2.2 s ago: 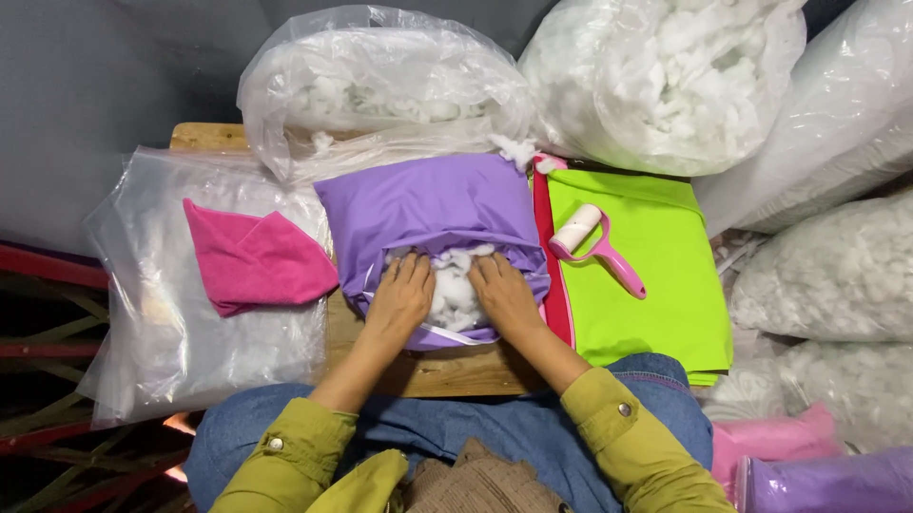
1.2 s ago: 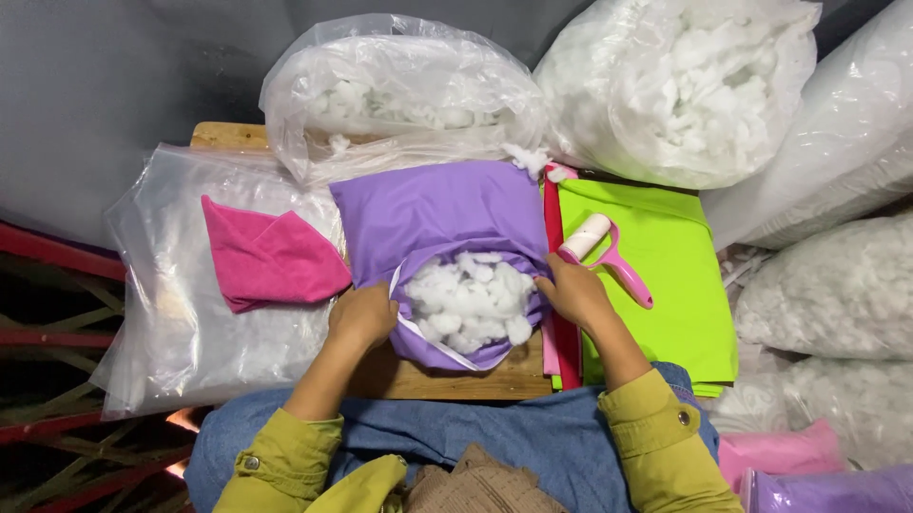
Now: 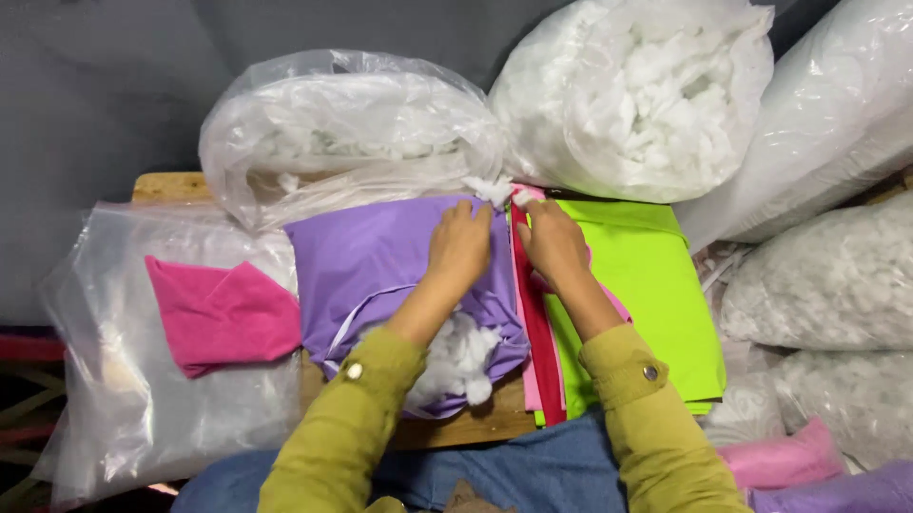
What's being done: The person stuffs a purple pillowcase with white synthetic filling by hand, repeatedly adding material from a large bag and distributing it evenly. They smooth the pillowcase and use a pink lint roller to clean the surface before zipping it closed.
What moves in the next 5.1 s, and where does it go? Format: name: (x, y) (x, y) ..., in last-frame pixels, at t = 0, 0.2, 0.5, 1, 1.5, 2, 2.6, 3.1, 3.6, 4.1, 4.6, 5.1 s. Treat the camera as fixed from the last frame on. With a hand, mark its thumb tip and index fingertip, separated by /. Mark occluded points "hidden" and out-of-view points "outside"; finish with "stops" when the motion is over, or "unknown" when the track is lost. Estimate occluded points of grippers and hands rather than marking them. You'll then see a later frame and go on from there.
small tuft of white filling: (489, 190) (511, 176) (516, 190) (430, 358) hidden hidden hidden hidden hidden hidden hidden hidden
clump of white filling: hidden hidden hidden hidden hidden hidden hidden (688, 127) (740, 86) (439, 340) (431, 328) hidden
left hand: (480, 236)/(483, 209) (493, 186)/(496, 180) (492, 193)/(498, 196) (398, 339)/(413, 311) (416, 340)/(410, 302) (435, 354)/(429, 305) (671, 145)/(686, 117) (664, 123)/(665, 131) (683, 113)/(681, 118) (420, 352)/(419, 355) (425, 356)/(423, 307) (444, 362)/(444, 317)
right hand: (521, 229)/(527, 213) (511, 204)/(516, 171) (518, 205)/(517, 200) (473, 337)/(460, 307) (438, 339)/(426, 300) (452, 338)/(447, 301) (684, 180)/(702, 117) (700, 143)/(696, 127) (769, 125)/(783, 81) (471, 358)/(458, 333) (446, 357)/(426, 316) (478, 328)/(458, 286)

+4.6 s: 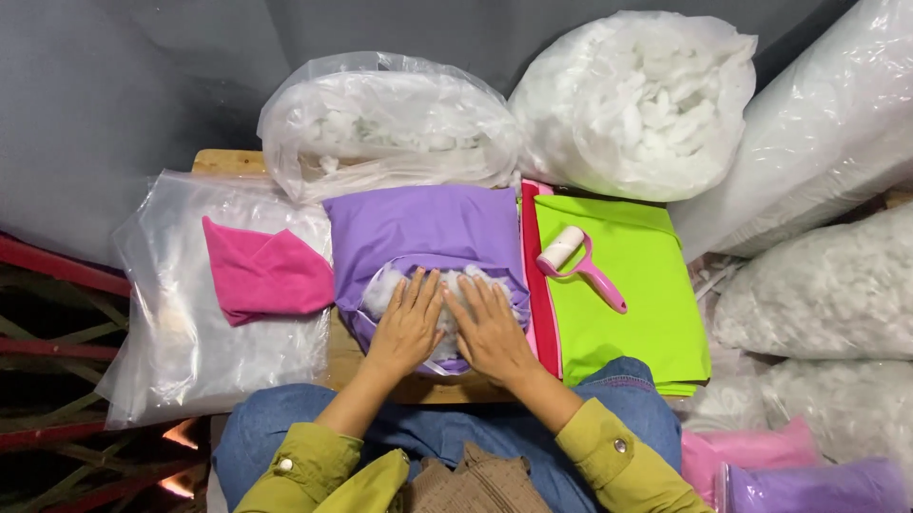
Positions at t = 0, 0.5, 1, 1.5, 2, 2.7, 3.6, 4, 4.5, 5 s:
purple pillowcase: (427, 266) (428, 270) (428, 270) (425, 270) (423, 268) (426, 256) (422, 246) stops
clump of white filling: hidden hidden hidden hidden hidden hidden hidden hidden (668, 135) (464, 258)
left hand: (439, 330)/(441, 284) (457, 332)/(460, 291) (446, 333)/(453, 299) (444, 332)/(460, 300) (407, 304)/(411, 306) (430, 308)/(441, 286) (575, 231)/(583, 213) (630, 123)/(620, 108) (650, 123)/(653, 123) (444, 258)/(440, 270)
right hand: (459, 328)/(445, 289) (487, 310)/(471, 272) (461, 323)/(452, 298) (479, 331)/(467, 292) (479, 308)/(471, 300) (471, 297)/(458, 284) (581, 230)/(584, 195) (618, 154)/(625, 126) (689, 135)/(689, 129) (492, 281)/(486, 274)

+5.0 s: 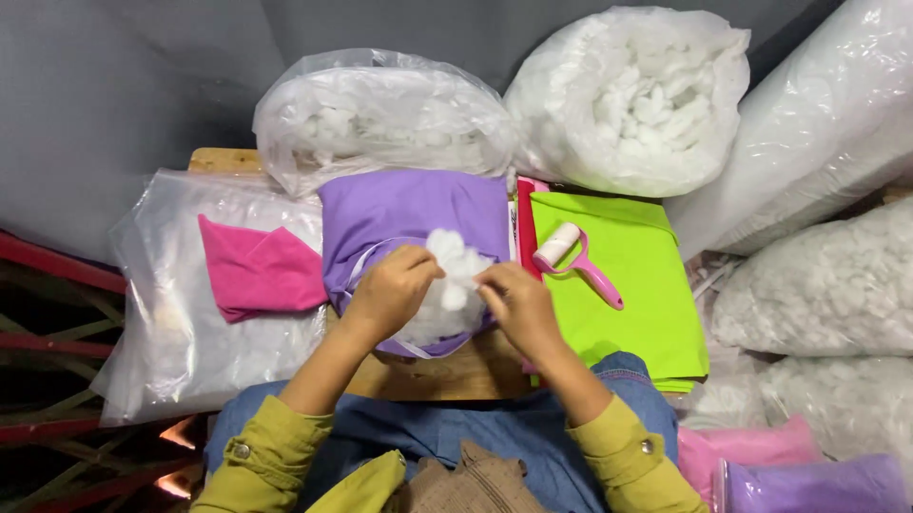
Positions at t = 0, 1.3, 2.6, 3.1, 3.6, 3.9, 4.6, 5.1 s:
purple pillowcase: (415, 251) (410, 265) (471, 255) (468, 257) (459, 235) (457, 289) (440, 287) (434, 299)
clump of white filling: (454, 268) (435, 307) hidden hidden hidden hidden hidden hidden
left hand: (434, 268)/(430, 280) (421, 335)/(428, 288) (349, 246)/(339, 236) (310, 205)/(314, 214) (277, 246)/(296, 256) (290, 236)/(311, 245) (339, 366)/(352, 357) (358, 379)/(373, 362)
right hand: (483, 290)/(477, 284) (447, 316)/(433, 280) (609, 236)/(623, 212) (649, 220)/(623, 186) (622, 230)/(602, 179) (617, 238)/(586, 211) (556, 324)/(538, 313) (502, 351)/(494, 333)

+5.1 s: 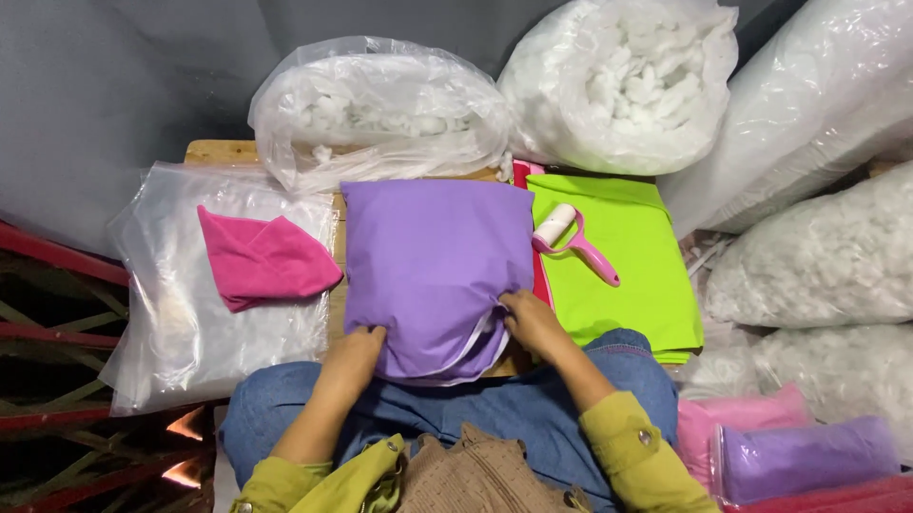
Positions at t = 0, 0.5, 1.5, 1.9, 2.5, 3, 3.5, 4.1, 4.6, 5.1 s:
purple pillowcase: (438, 274) (448, 185) (429, 251) (421, 267) (417, 274) (406, 260) stops
large clump of white filling: hidden hidden hidden hidden hidden hidden hidden (635, 158) (646, 111) (663, 84)
left hand: (367, 354)/(381, 337) (251, 195)/(240, 185) (338, 346)/(338, 345) (442, 297)/(426, 266) (430, 274)/(414, 251) (533, 213)/(525, 177) (593, 128)/(610, 89) (607, 161)/(609, 163) (607, 165)/(631, 116) (642, 113)/(646, 94)
right hand: (507, 322)/(498, 305) (668, 135)/(638, 99) (559, 309)/(541, 307) (448, 296)/(446, 264) (449, 259)/(452, 240) (550, 193)/(549, 177) (614, 134)/(637, 79) (642, 191)/(633, 171) (637, 152)/(670, 89) (701, 122)/(698, 109)

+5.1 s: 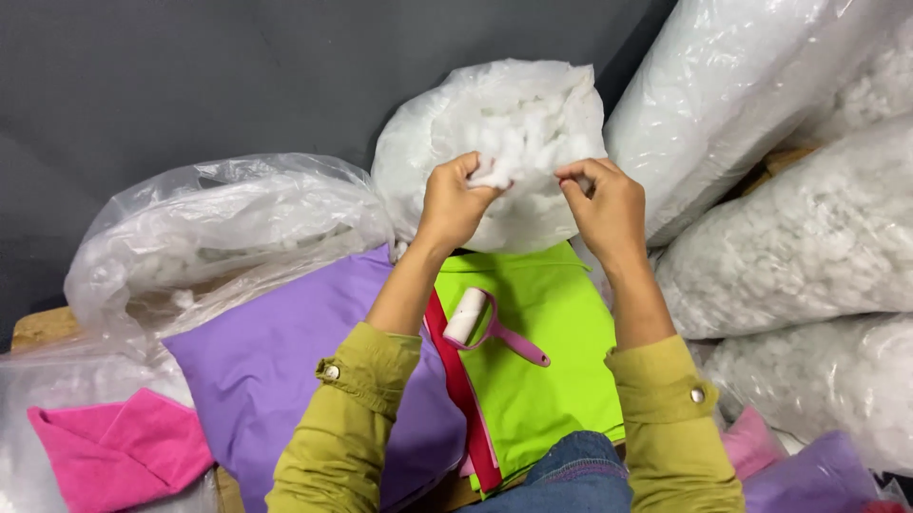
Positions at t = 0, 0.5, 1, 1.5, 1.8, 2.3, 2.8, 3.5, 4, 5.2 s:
purple pillowcase: (307, 378) (307, 378) (307, 378) (331, 388) (325, 396) (327, 367) (307, 372) (307, 372) (307, 372) (322, 365)
large clump of white filling: (516, 160) (528, 168) (512, 186) (512, 186) (512, 186) (512, 186) (512, 186) (513, 174) (420, 315) (371, 421)
left hand: (505, 191)/(503, 172) (518, 188)/(512, 170) (493, 244)/(508, 188) outside/(349, 470) (321, 483)/(323, 466) (267, 428)/(275, 378) (415, 361)/(414, 296) (494, 197)/(492, 195) (382, 352)/(383, 334) (360, 443)/(352, 391)
right hand: (566, 188)/(559, 177) (535, 209)/(567, 162) (523, 246)/(537, 189) (424, 453)/(420, 442) (456, 392)/(453, 377) (446, 358)/(414, 311) (494, 287)/(496, 247) (543, 195)/(538, 177) (501, 318)/(485, 293) (397, 415)/(371, 383)

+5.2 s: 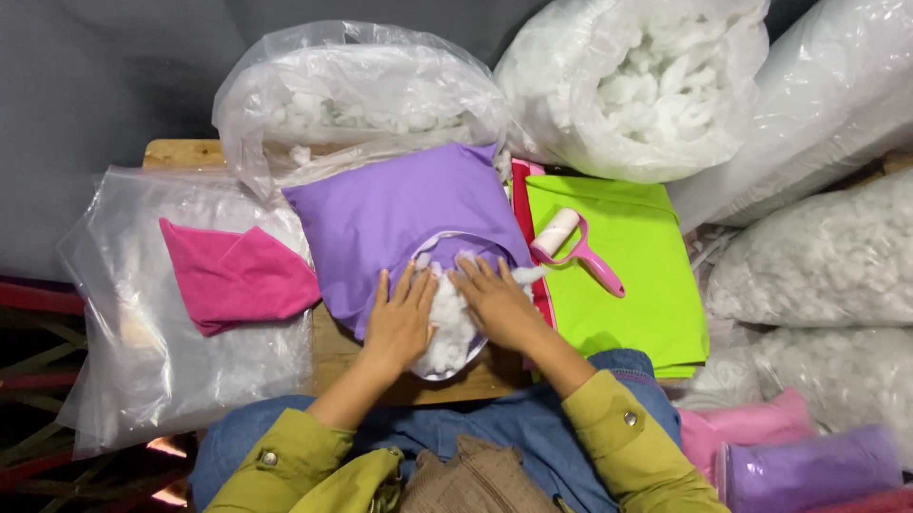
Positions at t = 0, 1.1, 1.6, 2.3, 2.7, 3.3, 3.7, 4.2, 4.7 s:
left hand: (431, 325)/(433, 278) (440, 317)/(439, 275) (510, 334)/(514, 291) (513, 322)/(518, 298) (530, 305)/(530, 300) (510, 317)/(502, 309) (507, 322)/(504, 314) (420, 322)/(422, 307) (390, 294)/(392, 285)
right hand: (471, 307)/(453, 275) (472, 312)/(456, 282) (524, 306)/(516, 284) (522, 324)/(516, 293) (545, 311)/(535, 296) (525, 323)/(517, 314) (504, 328)/(490, 304) (439, 324)/(423, 293) (459, 284)/(441, 266)

